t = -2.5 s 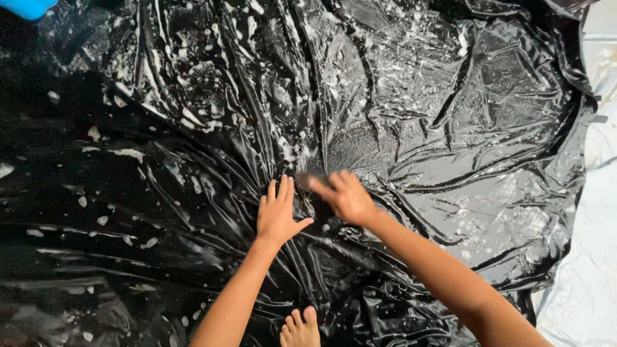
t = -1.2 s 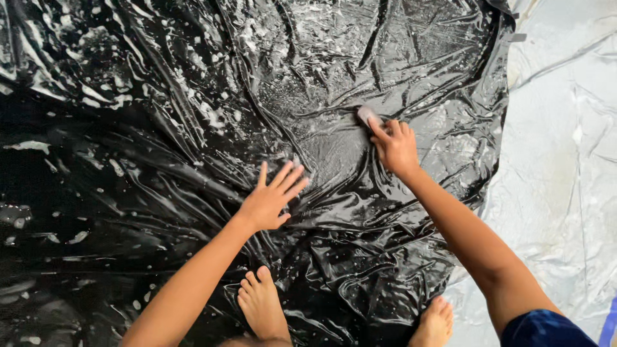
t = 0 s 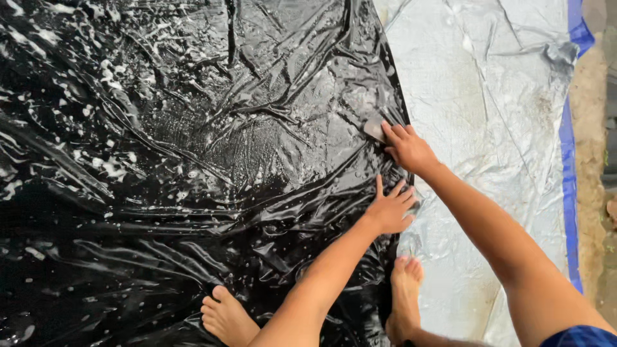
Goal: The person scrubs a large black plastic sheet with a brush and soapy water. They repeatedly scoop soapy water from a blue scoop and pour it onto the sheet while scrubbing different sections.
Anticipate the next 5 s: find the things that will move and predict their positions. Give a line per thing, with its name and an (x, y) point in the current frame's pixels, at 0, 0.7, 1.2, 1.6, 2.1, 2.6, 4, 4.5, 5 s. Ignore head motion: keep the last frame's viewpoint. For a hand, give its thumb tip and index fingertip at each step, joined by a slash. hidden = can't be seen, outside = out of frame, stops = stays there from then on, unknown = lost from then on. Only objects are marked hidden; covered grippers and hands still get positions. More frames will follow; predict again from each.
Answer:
small scrub brush: (380, 132) (358, 87) (329, 93) (374, 90) (383, 143) (385, 210) (321, 231) (304, 218) (278, 168)
left hand: (420, 220)/(420, 200) (365, 203)/(355, 174) (367, 194)/(358, 169) (374, 200)/(360, 169) (391, 241)/(391, 230) (358, 258)/(351, 238) (319, 264)/(285, 247) (291, 271)/(264, 248) (299, 278)/(253, 271)
right hand: (380, 154)/(375, 121) (364, 100)/(355, 84) (339, 104)/(327, 95) (380, 106)/(371, 87) (385, 157)/(376, 136) (394, 221)/(380, 208) (335, 237)/(318, 237) (319, 221)/(296, 221) (287, 183)/(271, 169)

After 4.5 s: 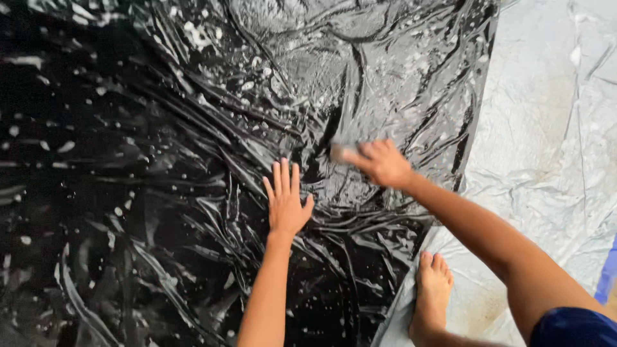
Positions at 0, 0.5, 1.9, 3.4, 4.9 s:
small scrub brush: (347, 154) (342, 97) (330, 168) (268, 131) (234, 97)
left hand: (311, 203)/(296, 169) (316, 213)/(276, 188) (300, 199)/(301, 179) (307, 208)/(306, 184) (189, 183)/(202, 157)
right hand: (360, 164)/(339, 154) (343, 117)/(335, 95) (335, 187)/(323, 176) (273, 144)/(255, 130) (232, 125)/(215, 109)

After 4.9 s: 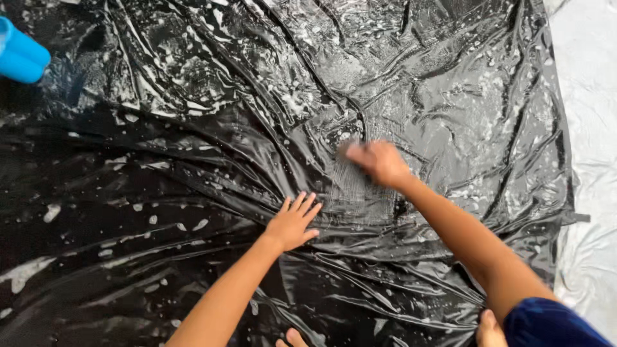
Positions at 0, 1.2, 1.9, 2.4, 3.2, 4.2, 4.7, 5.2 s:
small scrub brush: (355, 151) (285, 158) (320, 154) (297, 120) (259, 134) (261, 153) stops
large black plastic sheet: (275, 173) (275, 173) (275, 173) (275, 173) (275, 173) (252, 221) (253, 232) (251, 222)
left hand: (318, 238)/(320, 212) (286, 221)/(273, 190) (286, 221)/(269, 187) (267, 222)/(232, 195) (249, 222)/(231, 197) (211, 234)/(209, 214) (203, 259)/(204, 253) (231, 255)/(203, 214)
right hand: (355, 176)/(340, 166) (309, 152)/(296, 141) (305, 211)/(283, 205) (297, 125)/(284, 109) (269, 147)/(255, 132) (221, 243)/(211, 234) (219, 280)/(218, 281) (248, 254)/(246, 252)

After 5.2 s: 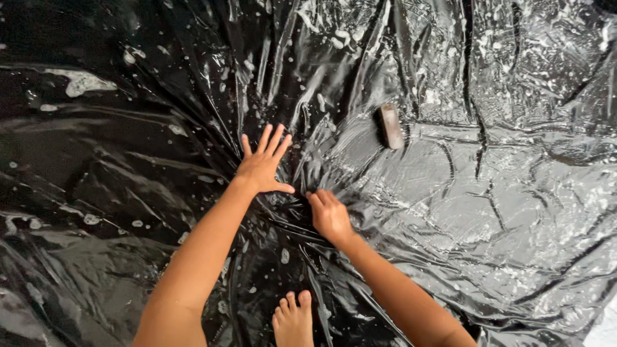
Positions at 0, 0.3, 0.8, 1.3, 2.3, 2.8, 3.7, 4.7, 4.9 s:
small scrub brush: (389, 126) (389, 126) (390, 86) (403, 68) (399, 125) (436, 60) (383, 15) (304, 117) (358, 65)
large black plastic sheet: (308, 173) (290, 67) stops
left hand: (294, 196)/(290, 143) (314, 193)/(295, 149) (315, 181)/(304, 141) (318, 178)/(310, 147) (336, 145)/(337, 106) (371, 118)/(368, 78) (376, 120)/(366, 83) (240, 145)/(268, 133) (234, 146)/(261, 133)
right hand: (309, 205)/(307, 202) (366, 150)/(376, 143) (399, 101)/(398, 83) (395, 83)/(406, 66) (407, 149)/(394, 133) (426, 82)/(429, 61) (391, 40)/(386, 15) (319, 126)/(302, 115) (356, 95)/(356, 66)

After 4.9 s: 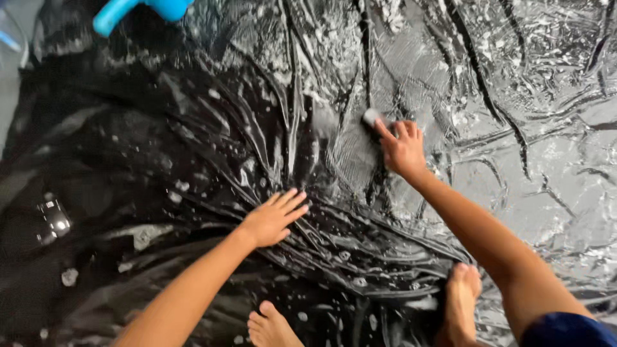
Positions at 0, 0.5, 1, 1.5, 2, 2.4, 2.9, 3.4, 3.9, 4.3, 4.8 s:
small scrub brush: (375, 122) (356, 103) (352, 99) (315, 141) (297, 185) (317, 107) (354, 89) (368, 122) (407, 102) (380, 125) (353, 102)
left hand: (288, 237)/(307, 214) (279, 223)/(276, 190) (278, 221)/(281, 187) (275, 229)/(280, 188) (275, 230)/(279, 190) (275, 234)/(281, 190) (273, 233)/(281, 191) (314, 212)/(316, 189) (350, 206)/(357, 183) (361, 204)/(356, 204) (361, 206)/(356, 205)
right hand: (380, 146)/(373, 123) (353, 121)/(349, 102) (353, 113)/(346, 92) (328, 154)/(311, 143) (343, 147)/(337, 130) (330, 113)/(320, 97) (353, 106)/(344, 86) (373, 142)/(355, 125) (403, 121)/(398, 97) (388, 137)/(368, 123) (360, 121)/(341, 108)

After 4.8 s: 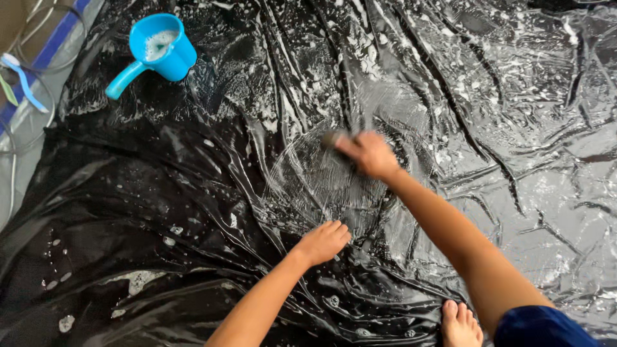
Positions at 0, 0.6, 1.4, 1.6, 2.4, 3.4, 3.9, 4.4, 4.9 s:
small scrub brush: (336, 143) (342, 106) (266, 182) (299, 126) (230, 212) (238, 189) (230, 157) (217, 145) (221, 173)
left hand: (350, 243)/(346, 242) (310, 222)/(289, 190) (309, 245)/(293, 201) (274, 225)/(265, 190) (252, 244)/(220, 211) (246, 224)/(230, 199) (235, 202)/(205, 165) (233, 212)/(209, 171) (230, 211)/(210, 170)
right hand: (344, 160)/(325, 149) (341, 125)/(331, 110) (276, 192)/(260, 192) (302, 144)/(293, 128) (245, 225)/(225, 220) (254, 201)/(239, 198) (265, 123)/(253, 106) (228, 157)/(209, 145) (229, 191)/(216, 176)

